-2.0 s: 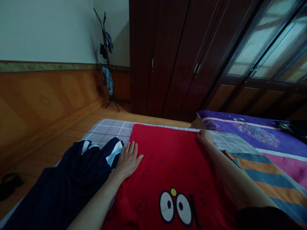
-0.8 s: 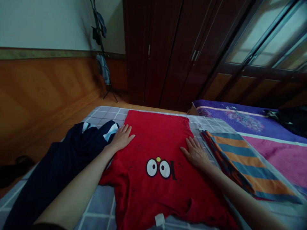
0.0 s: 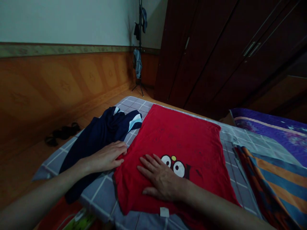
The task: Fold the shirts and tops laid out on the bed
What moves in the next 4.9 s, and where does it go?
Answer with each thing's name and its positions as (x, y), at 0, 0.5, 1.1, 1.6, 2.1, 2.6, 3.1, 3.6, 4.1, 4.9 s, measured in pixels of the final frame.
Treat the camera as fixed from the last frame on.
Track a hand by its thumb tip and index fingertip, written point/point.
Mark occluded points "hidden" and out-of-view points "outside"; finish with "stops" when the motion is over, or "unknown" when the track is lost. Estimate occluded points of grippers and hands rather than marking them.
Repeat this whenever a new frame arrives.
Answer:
left hand: (123, 159)/(125, 157) (116, 154)/(113, 155) (114, 154)/(111, 154) (113, 155)/(106, 160) (124, 155)/(119, 159) (125, 150)/(130, 139) (128, 147)/(130, 140) (125, 150)/(121, 146) (119, 153)/(117, 150) (131, 151)/(132, 141)
right hand: (145, 186)/(142, 161) (134, 158)/(138, 142) (132, 168)/(133, 149) (121, 227)/(119, 197) (123, 206)/(125, 207) (122, 210)/(125, 210) (122, 211)/(124, 211) (117, 212)/(116, 177) outside/(108, 198) outside/(110, 193)

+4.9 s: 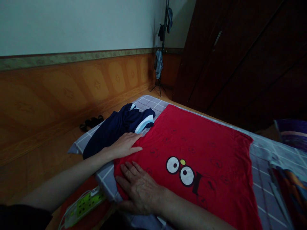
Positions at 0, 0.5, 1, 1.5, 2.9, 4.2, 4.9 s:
left hand: (139, 146)/(142, 137) (134, 142)/(130, 141) (133, 145)/(134, 140) (134, 169)/(142, 153) (118, 165)/(127, 157) (143, 160)/(148, 147) (150, 162)/(155, 145)
right hand: (115, 210)/(116, 177) (114, 207)/(119, 172) (124, 181)/(124, 165) (147, 160)/(139, 150) (145, 152)/(140, 145) (150, 147)/(150, 138) (161, 157)/(159, 147)

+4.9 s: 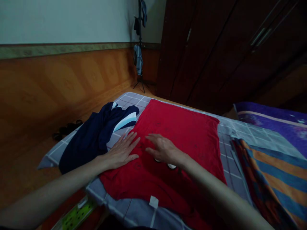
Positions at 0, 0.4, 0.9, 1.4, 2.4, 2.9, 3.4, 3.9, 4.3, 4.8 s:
left hand: (138, 156)/(141, 139) outside/(187, 218) (193, 217)/(193, 216) (189, 225)/(190, 224) outside outside (192, 204)/(209, 213) outside outside outside
right hand: (148, 149)/(145, 140) (222, 180)/(218, 168) (222, 197)/(226, 193) (229, 201)/(226, 196) outside/(231, 224) (213, 214)/(207, 197) outside/(220, 220) outside/(210, 229) outside outside

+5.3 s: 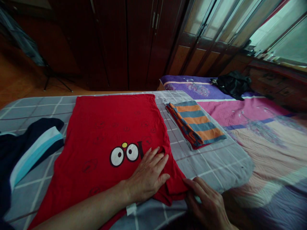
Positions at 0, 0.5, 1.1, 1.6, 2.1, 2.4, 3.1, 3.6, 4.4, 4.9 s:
red T-shirt with cartoon eyes: (121, 143) (121, 143) (121, 143) (121, 143) (121, 143) (121, 144) (121, 146) (122, 145) (121, 145) (124, 149)
left hand: (170, 177)/(170, 157) (168, 183)/(172, 162) (163, 179)/(166, 161) (161, 176)/(164, 164) (160, 188)/(157, 187) (157, 190)/(151, 189) (150, 202)/(146, 204) outside/(88, 220) unknown
right hand: (191, 189)/(184, 182) (184, 162)/(181, 161) (162, 142)/(164, 131) (171, 148)/(170, 132) (166, 175)/(160, 160) (172, 201)/(164, 185) (171, 190)/(164, 183) (181, 191)/(165, 187) (175, 169)/(166, 166) unknown

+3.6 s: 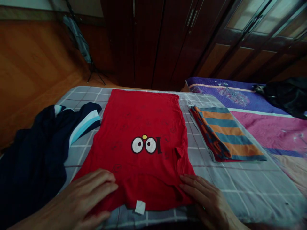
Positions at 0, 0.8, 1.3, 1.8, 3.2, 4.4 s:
red T-shirt with cartoon eyes: (143, 136) (142, 136) (145, 138) (149, 142) (147, 126) (147, 125)
right hand: (195, 197)/(179, 186) (193, 172)/(183, 167) unknown

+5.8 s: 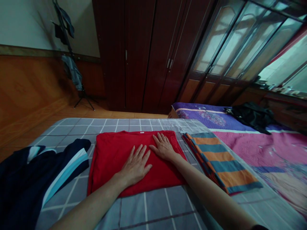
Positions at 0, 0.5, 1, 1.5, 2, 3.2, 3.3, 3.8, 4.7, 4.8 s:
left hand: (150, 166)/(150, 151) (151, 165)/(150, 151) (151, 165)/(150, 151) (154, 169)/(150, 151) (156, 193)/(154, 156) (133, 153)/(130, 139) (126, 147)/(121, 135) (124, 142)/(124, 135) (128, 144)/(125, 133) (128, 144)/(125, 134)
right hand: (151, 143)/(155, 133) (158, 142)/(165, 132) (167, 155)/(173, 142) (164, 161)/(166, 148) (161, 182)/(161, 160) (143, 145)/(145, 135) stops

